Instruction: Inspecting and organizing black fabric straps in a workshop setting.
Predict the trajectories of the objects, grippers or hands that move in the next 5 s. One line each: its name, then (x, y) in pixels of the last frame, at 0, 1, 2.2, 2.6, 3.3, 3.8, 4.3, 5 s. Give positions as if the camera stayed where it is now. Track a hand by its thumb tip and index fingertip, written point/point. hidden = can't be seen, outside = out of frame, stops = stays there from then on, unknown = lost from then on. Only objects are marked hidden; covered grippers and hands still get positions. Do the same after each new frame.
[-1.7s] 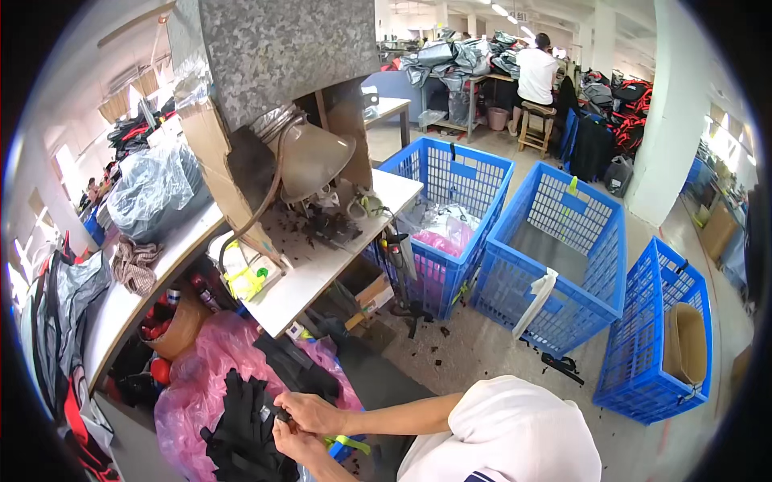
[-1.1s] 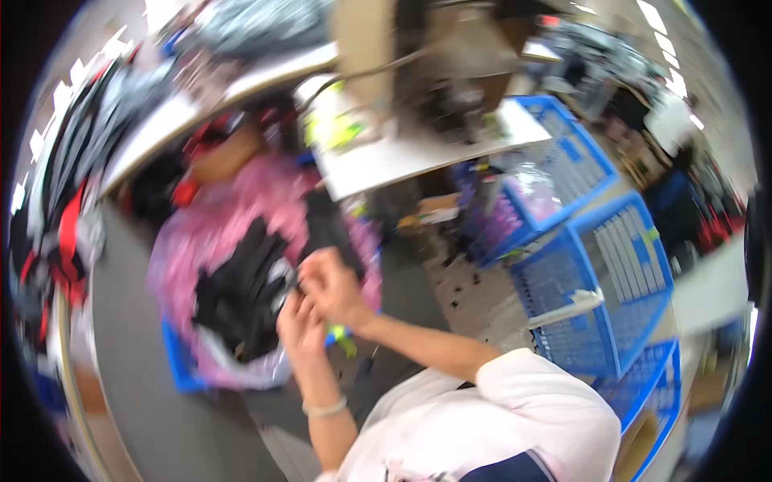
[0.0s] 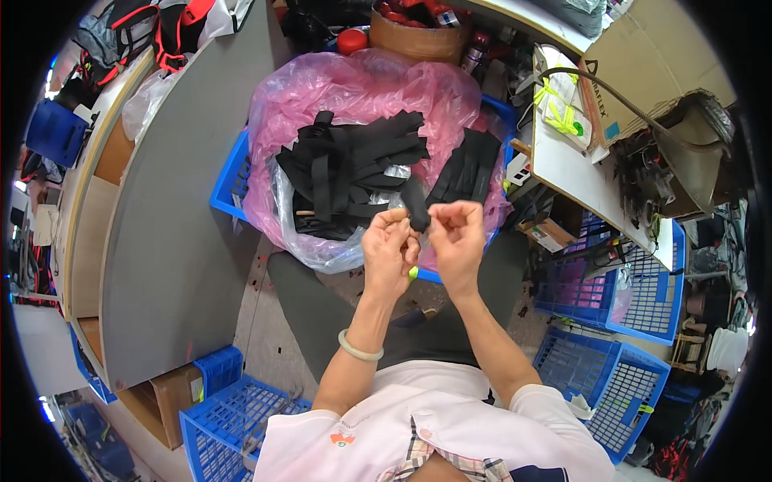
black fabric sleeve: (415, 205) (405, 217) (403, 236) (402, 240) (373, 243) (387, 244) (386, 235) (392, 256)
left hand: (409, 221)/(412, 214) (390, 227)/(395, 228) (406, 249)/(402, 229) (394, 247)/(400, 233) (344, 217)/(347, 217) (361, 217)/(365, 218) (349, 213)/(367, 227) (359, 222)/(368, 244)
right hand: (431, 221)/(447, 213) (428, 227)/(440, 208) (413, 239)/(411, 223) (411, 246)/(415, 224) (417, 262)/(417, 248) (406, 251)/(408, 248) (407, 246)/(404, 242) (399, 258)/(401, 309)

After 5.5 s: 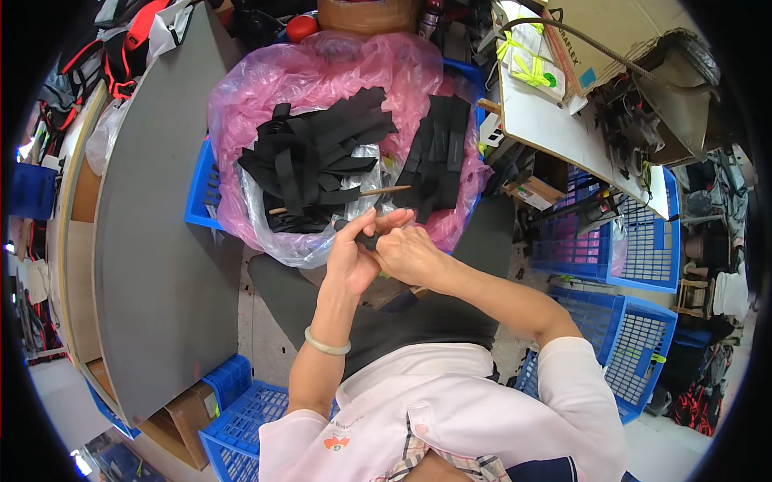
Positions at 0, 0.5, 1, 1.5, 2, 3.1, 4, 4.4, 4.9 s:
black fabric sleeve: (368, 240) (349, 247) (349, 252) (353, 242) (355, 244) (275, 238) (252, 217) (208, 202) (305, 190)
wooden stick: (341, 198) (341, 198) (341, 198) (341, 198) (341, 198) (332, 209) (336, 274) (325, 258) (285, 145)
left hand: (369, 207)/(368, 233) (298, 210)/(317, 243) (335, 218)/(338, 252) (329, 208)/(340, 239) (351, 219)/(354, 239) (255, 220)/(276, 232) (263, 201)/(280, 237) (231, 181)/(255, 216) (318, 185)/(329, 220)
right hand: (372, 254)/(389, 252) (367, 249)/(366, 278) (351, 259)/(344, 268) (367, 240)/(365, 255) (359, 261)/(345, 249) (387, 212)/(388, 207) (406, 309)/(393, 295) (406, 304)/(389, 291) (361, 250)/(348, 238)

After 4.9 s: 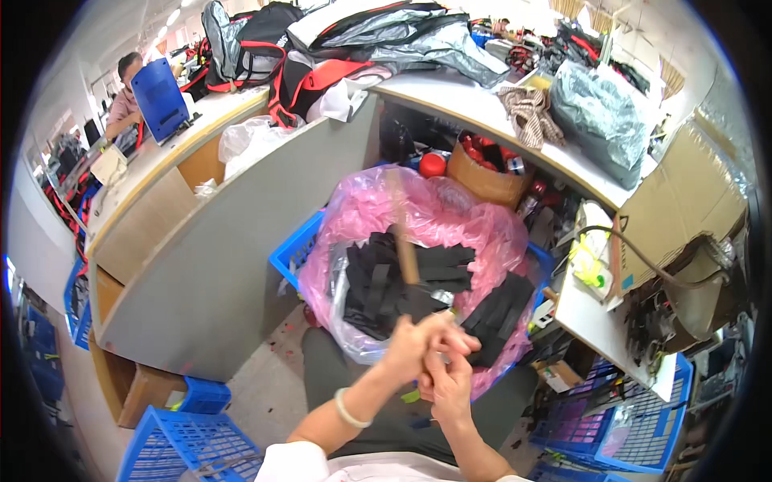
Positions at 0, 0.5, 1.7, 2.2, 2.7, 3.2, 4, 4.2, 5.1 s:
black fabric sleeve: (417, 304) (335, 257) (360, 309) (330, 308) (393, 334) (377, 332) (381, 316) (389, 343) (395, 350)
wooden stick: (408, 263) (390, 331) (376, 335) (400, 342) (411, 317) stops
long black strap: hidden hidden hidden hidden hidden hidden (429, 325) (425, 356) (460, 369)
left hand: (428, 305)/(423, 332) (351, 253)/(375, 286) (359, 305)/(361, 307) (324, 306)/(326, 318) (387, 330)/(404, 343) (384, 329)/(397, 337) (402, 316)/(401, 313) (408, 342)/(406, 349) (404, 330)/(406, 340)
right hand: (427, 362)/(421, 350) (431, 390)/(424, 382) (411, 378)/(409, 367) (445, 359)/(444, 351) (398, 312)/(395, 316) (378, 305)/(379, 306) (422, 313)/(421, 306) (416, 363)/(426, 347) (433, 367)/(441, 366)

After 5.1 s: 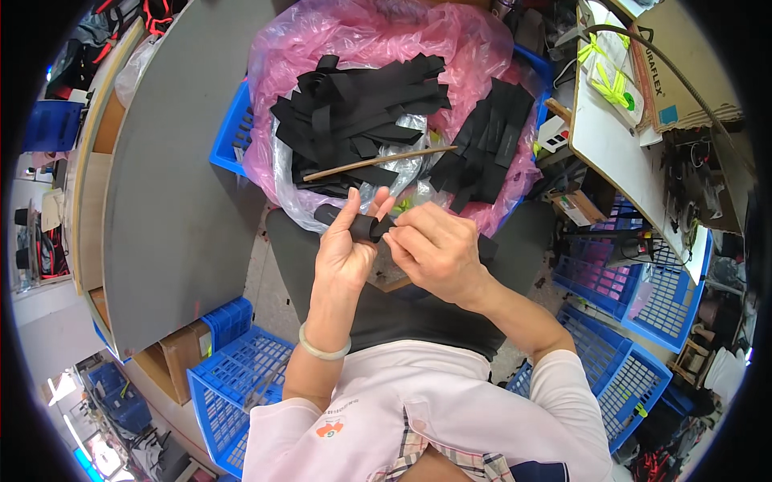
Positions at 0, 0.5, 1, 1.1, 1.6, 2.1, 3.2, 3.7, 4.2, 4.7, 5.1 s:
black fabric sleeve: (347, 222) (318, 202) (342, 191) (334, 193) (328, 186) (401, 257) (453, 199) (490, 137) stops
long black strap: (434, 239) (385, 250) (382, 236) (372, 232) (377, 231) (405, 203) (454, 194) (488, 143) stops
black fabric sleeve: hidden hidden hidden hidden hidden hidden hidden hidden hidden (307, 187) (320, 210)
left hand: (352, 192)/(362, 201) (342, 186)/(332, 184) (359, 182)/(359, 176) (360, 183)/(362, 177) (353, 175)/(365, 173) (421, 254)/(439, 256) (458, 218)/(464, 229) (297, 155)/(295, 155) (309, 211)/(301, 207) (303, 203)/(298, 197) (297, 206)/(304, 202)
right hand: (398, 240)/(406, 238) (373, 258)/(374, 234) (382, 251)/(374, 232) (379, 245)/(377, 231) (388, 263)/(389, 245) (414, 155)/(415, 169) (460, 136)/(460, 149) (475, 115)/(481, 112) (331, 198)/(330, 198) (314, 193)/(315, 191) (330, 181)/(334, 188)

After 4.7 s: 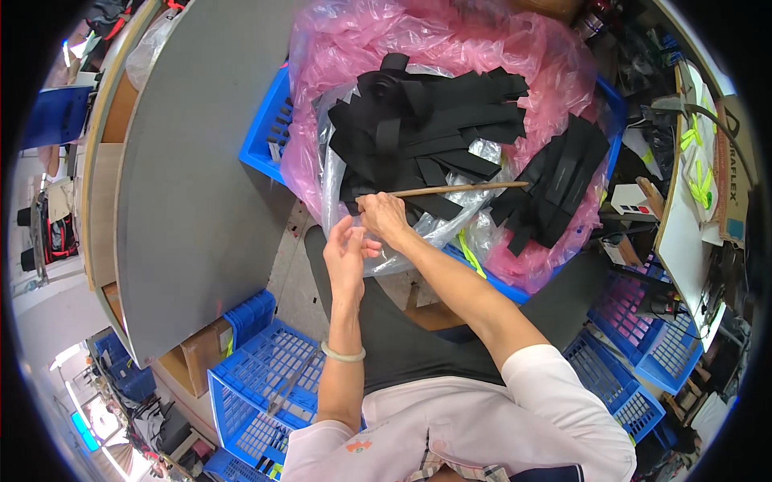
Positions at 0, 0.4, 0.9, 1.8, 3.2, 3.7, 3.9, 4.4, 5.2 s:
black fabric sleeve: (358, 202) (389, 258) (450, 321) (450, 319) (456, 330) (476, 303) (487, 296) (481, 294) (488, 293)
left hand: (359, 231)/(352, 220) (363, 252)/(368, 242) (438, 301)/(440, 305) (438, 289)/(439, 297) (448, 318)/(448, 315) (486, 325)/(475, 292) (489, 316)/(480, 285) (490, 309)/(480, 285) (482, 295)/(477, 296)
right hand: (367, 212)/(367, 208) (405, 227)/(408, 235) (483, 292)/(479, 303) (458, 358)/(463, 354) (488, 323)/(473, 314) (494, 305)/(496, 295) (499, 298)/(505, 290) stops

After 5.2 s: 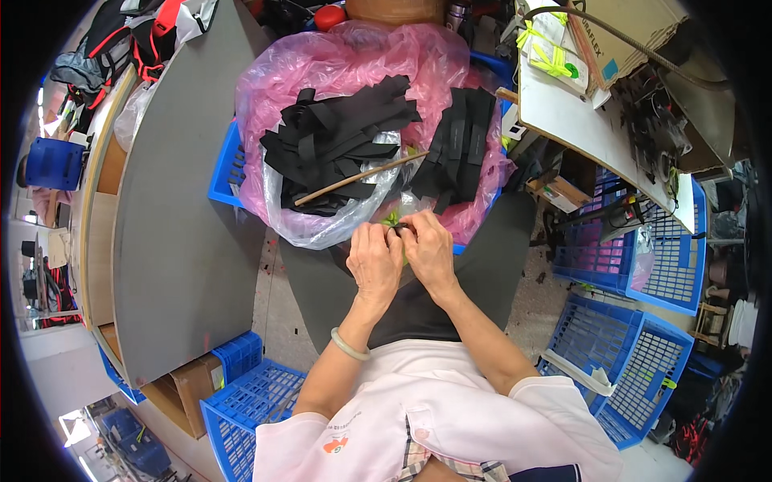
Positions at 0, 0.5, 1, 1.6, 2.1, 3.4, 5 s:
black fabric sleeve: (397, 230) (395, 240) (381, 216) (380, 207) (387, 218) (377, 219) (362, 234)
left hand: (391, 233)/(387, 235) (391, 244)/(387, 244) (374, 231)/(376, 230) (379, 227)/(384, 217) (371, 222)/(371, 226) (357, 216)/(360, 227) (336, 205)/(345, 215)
right hand: (408, 229)/(408, 223) (402, 241)/(402, 239) (387, 219)/(390, 232) (401, 211)/(407, 198) (401, 225)/(397, 200) (379, 239)/(374, 208) (378, 234)/(350, 206)

